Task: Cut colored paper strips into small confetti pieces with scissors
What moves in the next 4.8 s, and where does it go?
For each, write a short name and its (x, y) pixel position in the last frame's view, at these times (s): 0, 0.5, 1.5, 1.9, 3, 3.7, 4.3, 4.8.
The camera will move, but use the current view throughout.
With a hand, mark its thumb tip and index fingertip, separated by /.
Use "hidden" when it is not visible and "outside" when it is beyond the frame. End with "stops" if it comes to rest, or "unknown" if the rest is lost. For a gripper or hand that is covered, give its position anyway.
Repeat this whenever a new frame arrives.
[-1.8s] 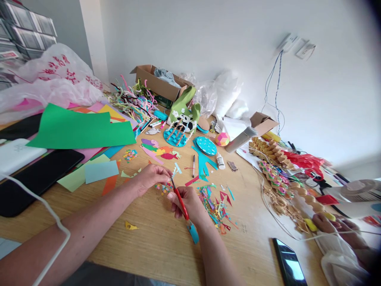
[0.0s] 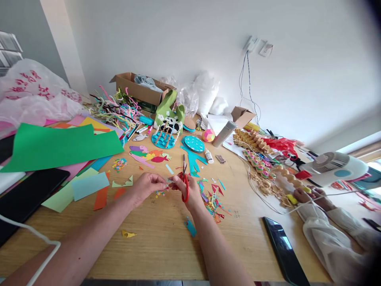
red-handled scissors: (185, 180) (189, 186) (178, 186) (177, 186) (179, 186) (177, 189) (171, 192) (167, 195)
tiny pink-red paper piece: (168, 185) (167, 186) (168, 183) (167, 184) (167, 182) (168, 183) (166, 179) (164, 177)
left hand: (168, 186)/(167, 187) (166, 182)/(166, 182) (170, 184)/(168, 186) (169, 183)/(167, 187) (168, 182)/(167, 184) (167, 185)/(166, 188) (165, 176)/(165, 179) (163, 175)/(163, 177)
right hand: (174, 177)/(172, 182) (187, 186)/(188, 186) (169, 184)/(172, 182) (170, 186)/(172, 184) (167, 186)/(172, 183) (165, 188)/(171, 186) (160, 186)/(162, 192) (155, 190)/(159, 198)

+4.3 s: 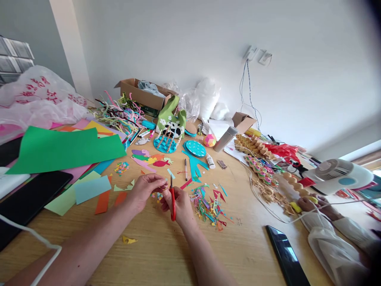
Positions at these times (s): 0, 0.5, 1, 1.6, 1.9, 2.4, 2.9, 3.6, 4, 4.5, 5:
right hand: (162, 191)/(163, 197) (157, 195)/(160, 203) (156, 195)/(166, 203) (157, 195)/(163, 205) (160, 193)/(162, 204) (159, 194)/(161, 204) (161, 192)/(160, 205) (160, 194)/(163, 206) stops

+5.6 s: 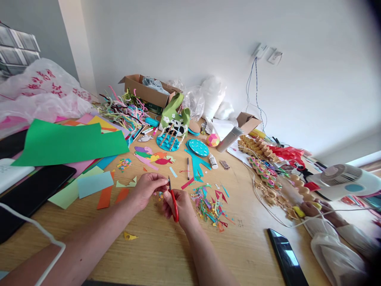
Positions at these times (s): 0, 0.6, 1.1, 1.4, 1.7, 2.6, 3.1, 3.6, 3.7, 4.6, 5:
red-handled scissors: (173, 199) (173, 199) (174, 199) (174, 199) (173, 199) (207, 187) (197, 189) (196, 187) (197, 187) (214, 185) (215, 185)
left hand: (169, 182)/(167, 184) (168, 180)/(167, 183) (169, 181)/(168, 184) (170, 181)/(168, 184) (169, 181)/(168, 183) (165, 190)/(165, 193) (155, 187)/(163, 190) (152, 187)/(159, 195) (150, 186)/(161, 190) (180, 211)/(184, 205) (158, 191)/(167, 194)
right hand: (161, 193)/(165, 203) (160, 193)/(166, 204) (161, 194)/(166, 204) (161, 193)/(166, 205) (161, 194)/(167, 206) (200, 177)/(196, 189) (189, 180)/(186, 189) (188, 180)/(185, 188) (189, 179)/(187, 187) (208, 175)/(200, 182) (209, 174)/(201, 183)

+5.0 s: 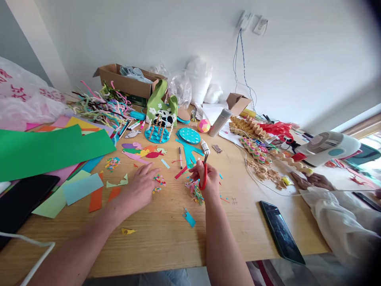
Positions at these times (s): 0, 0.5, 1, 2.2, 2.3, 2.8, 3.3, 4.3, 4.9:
red-handled scissors: (205, 171) (214, 169) (212, 170) (189, 178) (188, 178) (183, 178) (179, 177) (173, 186) (173, 186)
light blue paper strip: (166, 164) (166, 164) hidden (168, 171) (168, 171) (163, 170) (159, 169) stops
left hand: (150, 185)/(160, 186) (155, 171)/(157, 174) (167, 166)/(169, 169) (172, 171)/(172, 170) (172, 172)/(169, 170) (171, 173)/(170, 175) (166, 170)/(165, 173) stops
right hand: (198, 161)/(192, 170) (210, 161)/(202, 168) (207, 160)/(201, 168) (177, 174)/(179, 175) (175, 174)/(178, 176) (169, 176)/(174, 176) (166, 175)/(170, 178) (162, 183)/(166, 190) (163, 183)/(166, 191)

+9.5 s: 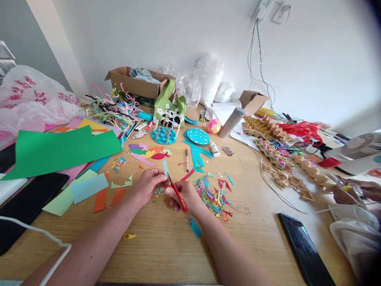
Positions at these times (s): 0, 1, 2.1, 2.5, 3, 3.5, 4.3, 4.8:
light blue paper strip: (166, 168) (169, 169) (172, 169) (172, 170) (173, 170) (174, 170) (175, 174) (176, 177)

